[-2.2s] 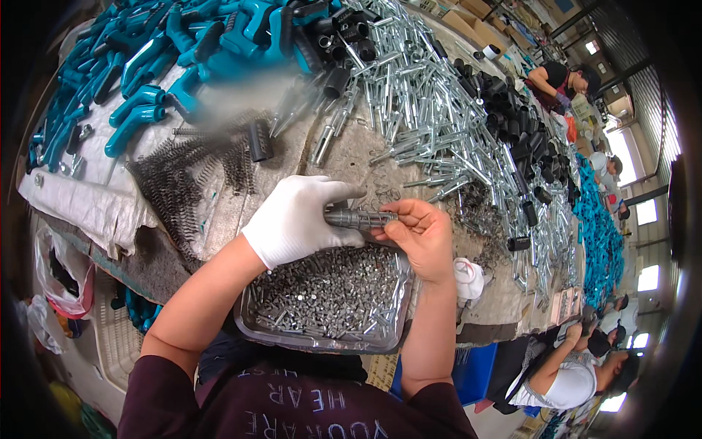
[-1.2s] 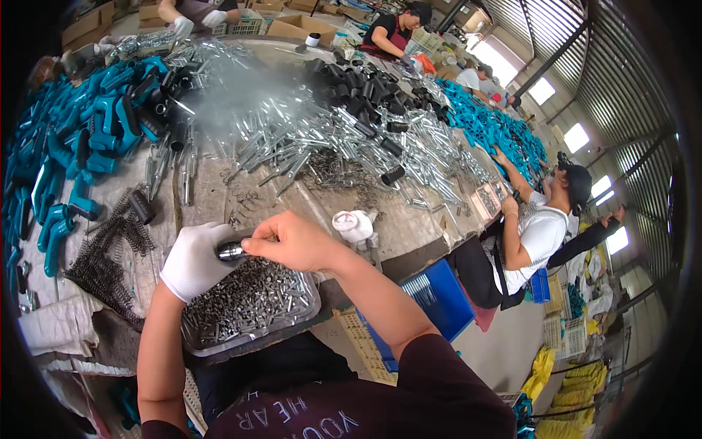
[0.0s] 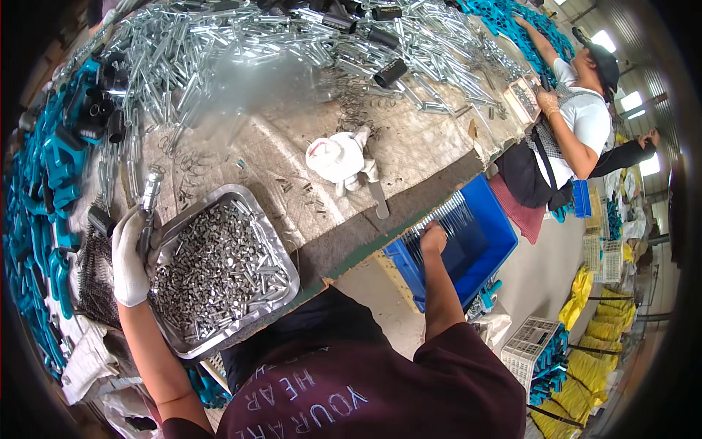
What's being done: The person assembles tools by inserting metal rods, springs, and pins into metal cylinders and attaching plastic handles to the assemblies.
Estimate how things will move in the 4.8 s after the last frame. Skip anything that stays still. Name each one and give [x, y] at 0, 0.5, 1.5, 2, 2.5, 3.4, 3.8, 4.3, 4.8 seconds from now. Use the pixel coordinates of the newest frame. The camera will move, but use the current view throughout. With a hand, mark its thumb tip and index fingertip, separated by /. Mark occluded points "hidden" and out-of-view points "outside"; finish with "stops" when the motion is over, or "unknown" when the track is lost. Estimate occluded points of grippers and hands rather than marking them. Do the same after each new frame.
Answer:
steel cylinder barrel: [148, 203] [140, 217] [148, 205] [153, 207] [157, 207] [166, 208] [159, 205] hidden hidden
thin metal rod with head: hidden [472, 187] [179, 176] [203, 153] [211, 131] [178, 175] hidden hidden hidden
left hand: [132, 212]/[144, 207] [145, 216]/[154, 230] [157, 219]/[157, 218] [143, 220]/[150, 221] unknown
right hand: [424, 231]/[428, 230] [478, 185]/[472, 191] [181, 162]/[175, 165] [220, 109]/[211, 110] [230, 101]/[221, 100] [181, 158]/[171, 163] [206, 116]/[201, 114] [68, 210]/[48, 209] [54, 249]/[51, 232]

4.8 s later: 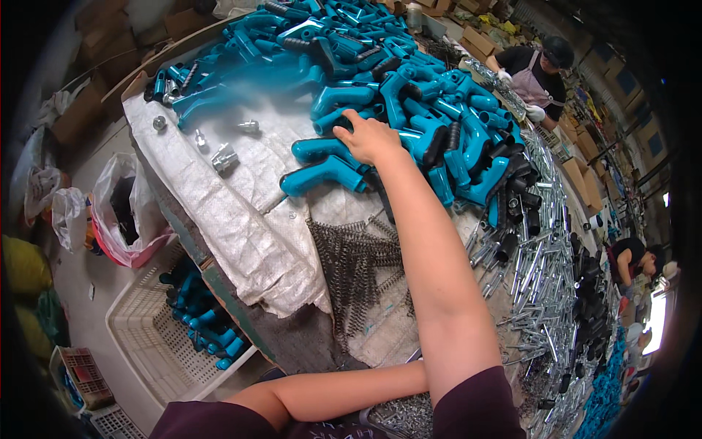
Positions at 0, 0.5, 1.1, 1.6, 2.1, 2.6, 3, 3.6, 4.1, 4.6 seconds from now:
steel cylinder barrel: hidden hidden [469, 390] [427, 438] outside hidden hidden hidden hidden outside
teal slotted plastic sleeve: hidden [452, 125] [499, 426] [459, 436] outside [417, 406] [416, 395] [434, 403] [467, 422] [473, 422]
left hand: [453, 370]/[458, 358] [481, 366]/[475, 361] [467, 394]/[450, 385] outside/[412, 432] [407, 432]/[397, 429] [405, 423]/[406, 394] [404, 413]/[404, 385] [413, 420]/[421, 393] outside/[449, 419] [422, 407]/[427, 402]
right hand: [338, 131]/[350, 118] [439, 116]/[448, 121] [502, 423]/[509, 413] [473, 435]/[477, 429] outside [449, 400]/[446, 393] [436, 393]/[441, 392] [432, 416]/[437, 418] [464, 431]/[466, 407] [484, 425]/[474, 416]

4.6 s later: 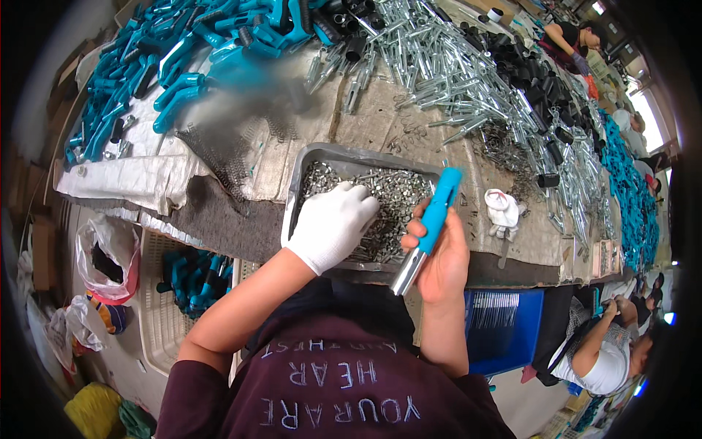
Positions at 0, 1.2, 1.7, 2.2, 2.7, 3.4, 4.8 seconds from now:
steel cylinder barrel: [408, 272] [403, 290] [401, 289] [394, 302] [412, 213] [436, 177] [445, 199]
teal slotted plastic sleeve: [439, 211] [409, 223] [403, 222] [398, 223] [448, 146] [439, 117] [435, 149]
black plastic grip sleeve: [355, 49] [355, 49] [355, 49] [355, 49] [355, 49] hidden [421, 124]
left hand: [368, 220]/[368, 211] [366, 225]/[361, 213] [367, 205]/[354, 198] [393, 225]/[382, 224] [438, 216]/[415, 238] [360, 54]/[342, 43] [275, 61]/[273, 59]
right hand: [458, 209]/[434, 202] [413, 224]/[399, 214] [422, 216]/[391, 203] [415, 219]/[373, 201] [462, 146]/[433, 137] [448, 113]/[431, 119] [445, 118]/[413, 126]

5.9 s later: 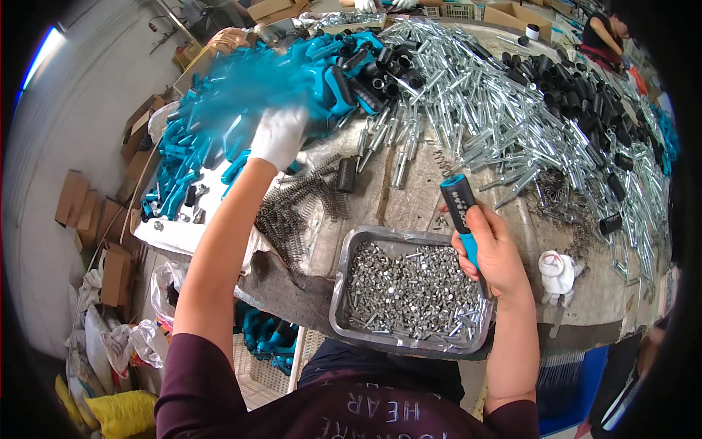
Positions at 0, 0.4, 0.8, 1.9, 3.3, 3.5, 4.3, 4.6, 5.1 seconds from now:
steel cylinder barrel: [484, 285] [479, 294] [475, 301] hidden hidden hidden hidden hidden hidden
teal slotted plastic sleeve: [467, 236] [459, 242] [462, 249] [411, 322] hidden hidden hidden hidden hidden
black plastic grip sleeve: [460, 204] [450, 212] [451, 212] [399, 289] hidden hidden hidden hidden hidden
teal pistol-grip handle: hidden [434, 123] [446, 117] [312, 246] [218, 313] hidden hidden hidden hidden
left hand: [302, 135]/[302, 116] [445, 125]/[412, 106] [460, 126]/[438, 114] [261, 232]/[312, 211] [225, 331]/[218, 308] [232, 341]/[230, 328] [461, 142]/[448, 149] [483, 179]/[472, 166] [493, 100]/[488, 91]
right hand: [468, 207]/[448, 212] [456, 217]/[441, 218] [465, 214]/[437, 227] [400, 301]/[389, 302] [382, 318]/[377, 260] [482, 202]/[473, 180] [509, 178]/[500, 179] [514, 177]/[509, 184] [506, 188]/[511, 195]

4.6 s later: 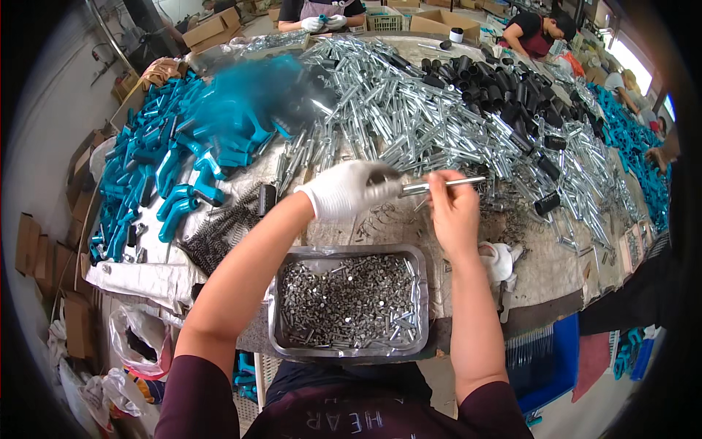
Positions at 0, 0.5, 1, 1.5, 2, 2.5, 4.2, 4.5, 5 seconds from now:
slotted steel shaft: [441, 184] [445, 193] [443, 196] [449, 194] [456, 195] [455, 194] [378, 202] [384, 208] [353, 200]
left hand: [393, 185]/[384, 175] [404, 107]/[399, 98] [439, 101]/[425, 91] [362, 79]/[351, 77] [439, 101]/[412, 90] [351, 89]/[344, 87] [323, 237]/[326, 228] [346, 248]/[341, 232] [311, 235]/[322, 219]
right hand: [426, 178]/[423, 186] [419, 190]/[427, 196] [425, 184]/[422, 193] [442, 182]/[436, 188] [451, 183]/[442, 190] [450, 182]/[441, 188] [396, 187]/[371, 192] [404, 192]/[380, 196] [346, 241]/[333, 208]

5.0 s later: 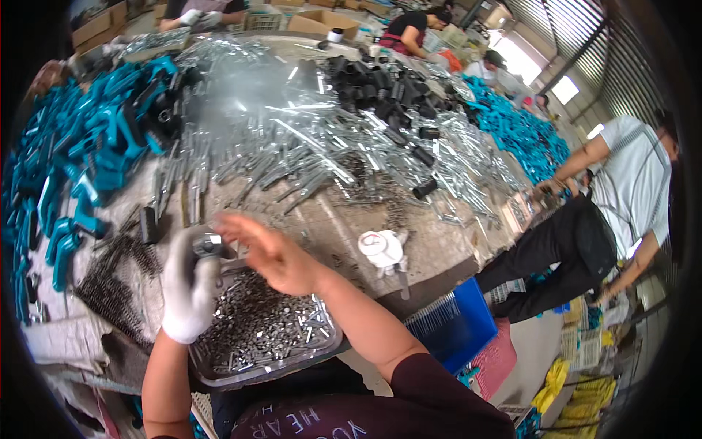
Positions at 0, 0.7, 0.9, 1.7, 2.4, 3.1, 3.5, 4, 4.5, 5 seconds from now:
slotted steel shaft: [239, 210] [198, 205] [209, 208] [254, 247] [211, 201] [180, 203] [179, 203] [206, 205] [226, 211] [240, 213]
steel cylinder barrel: [209, 245] [186, 232] [196, 231] [237, 259] [194, 239] [174, 239] [174, 241] [196, 242] [215, 244] [222, 246]
thin metal rod with head: hidden hidden hidden hidden hidden hidden hidden hidden [286, 225] [262, 224]
left hand: [206, 254]/[212, 236] [191, 227]/[188, 224] [201, 229]/[196, 230] [249, 275]/[234, 244] [186, 218]/[203, 234] [165, 226]/[182, 227] [167, 224]/[185, 223] [186, 228]/[204, 238] [232, 247]/[233, 243] [235, 255]/[223, 251]
right hand: [243, 255]/[220, 222] [277, 211]/[289, 207] [273, 225]/[292, 211] [246, 251]/[246, 241] [435, 317]/[435, 324] [398, 320]/[397, 321] [412, 317]/[416, 314] [431, 315]/[432, 317] [297, 213]/[294, 215] [278, 203]/[269, 205]

